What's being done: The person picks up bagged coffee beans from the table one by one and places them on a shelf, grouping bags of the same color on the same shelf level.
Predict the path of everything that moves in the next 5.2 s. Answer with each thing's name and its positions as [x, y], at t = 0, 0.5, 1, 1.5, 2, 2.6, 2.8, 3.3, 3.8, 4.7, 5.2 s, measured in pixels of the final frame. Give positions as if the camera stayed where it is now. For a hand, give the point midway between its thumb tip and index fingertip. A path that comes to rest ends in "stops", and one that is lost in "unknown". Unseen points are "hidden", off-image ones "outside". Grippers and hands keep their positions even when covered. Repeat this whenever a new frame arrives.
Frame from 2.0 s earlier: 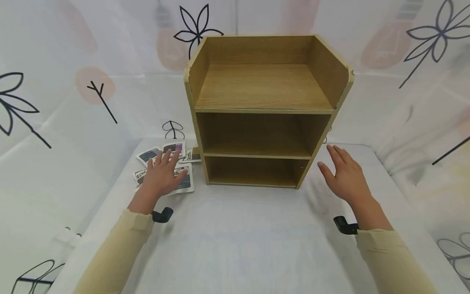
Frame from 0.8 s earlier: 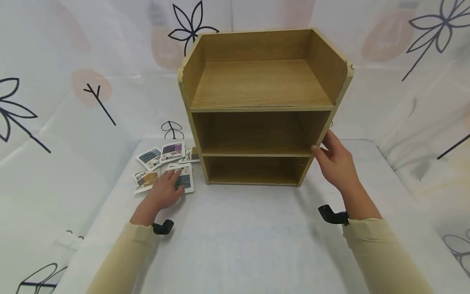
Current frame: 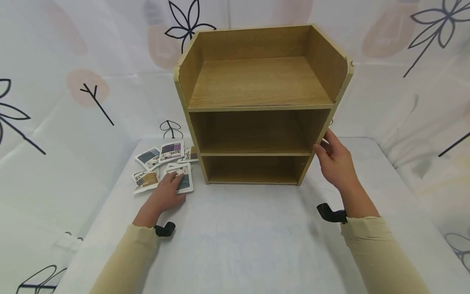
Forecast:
green and white coffee bag: [181, 180] [179, 180] [177, 180] [179, 179] [178, 180] [192, 186] [198, 188] [212, 186] [224, 183] [231, 177] [231, 176]
left hand: [190, 185] [187, 186] [183, 186] [181, 184] [182, 184] [193, 192] [197, 193] [211, 191] [224, 189] [233, 183] [237, 183]

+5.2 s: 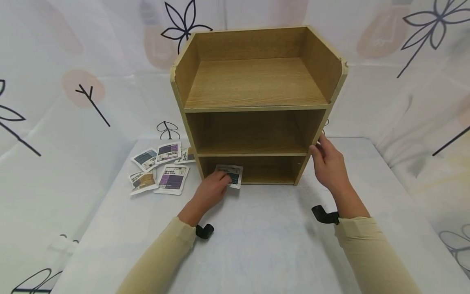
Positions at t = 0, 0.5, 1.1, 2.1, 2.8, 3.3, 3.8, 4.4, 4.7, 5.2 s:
left hand: [234, 183] [236, 183] [235, 181] [228, 188] [210, 188] [199, 184] [189, 182] [175, 173] [170, 167] [163, 164]

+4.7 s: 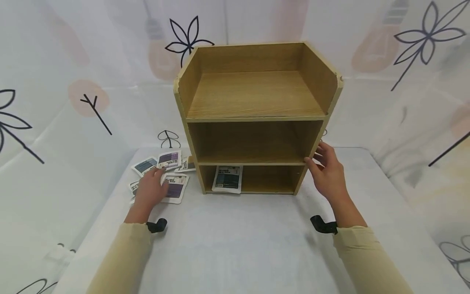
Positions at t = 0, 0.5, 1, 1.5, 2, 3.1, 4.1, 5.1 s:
green and white coffee bag: [145, 167] [145, 167] [146, 166] [146, 165] [146, 165] [147, 168] [148, 172] [167, 176]
left hand: [170, 175] [164, 171] [160, 172] [160, 171] [161, 170] [152, 173] [148, 170] [167, 175]

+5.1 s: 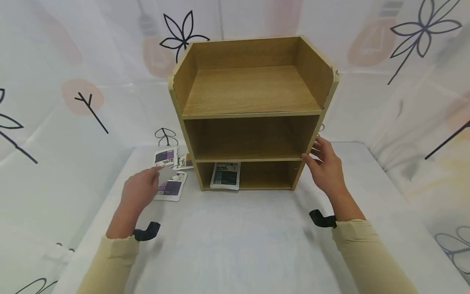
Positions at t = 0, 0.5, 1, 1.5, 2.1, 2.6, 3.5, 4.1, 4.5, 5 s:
green and white coffee bag: [164, 174] [174, 180] [185, 184] [199, 184] [214, 181] [224, 180] [250, 179] [256, 183] [256, 181] [255, 178]
left hand: [165, 173] [176, 179] [189, 183] [202, 183] [217, 181] [229, 180] [256, 182] [264, 194] [264, 194] [261, 192]

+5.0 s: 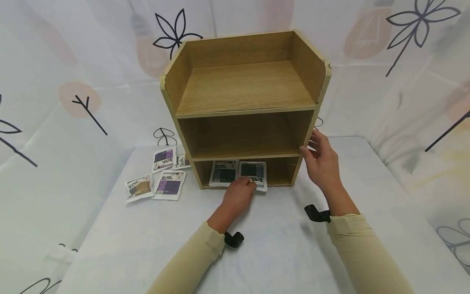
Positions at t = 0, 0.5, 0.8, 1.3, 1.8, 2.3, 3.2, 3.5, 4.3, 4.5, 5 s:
left hand: [259, 190] [261, 189] [261, 190] [252, 192] [239, 193] [224, 196] [191, 187] [179, 189] [175, 191] [176, 192] [178, 194]

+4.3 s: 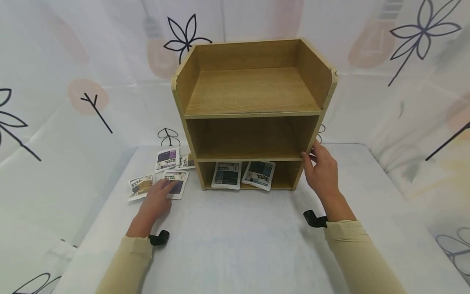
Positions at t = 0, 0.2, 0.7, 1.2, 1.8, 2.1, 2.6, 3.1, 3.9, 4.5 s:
purple and white coffee bag: [173, 185] [173, 185] [175, 184] [176, 183] [173, 183] [173, 185] [181, 187] [186, 187] [195, 184] [207, 175]
left hand: [178, 191] [179, 192] [181, 194] [181, 192] [178, 185] [175, 186] [180, 188] [185, 188] [192, 185] [198, 176]

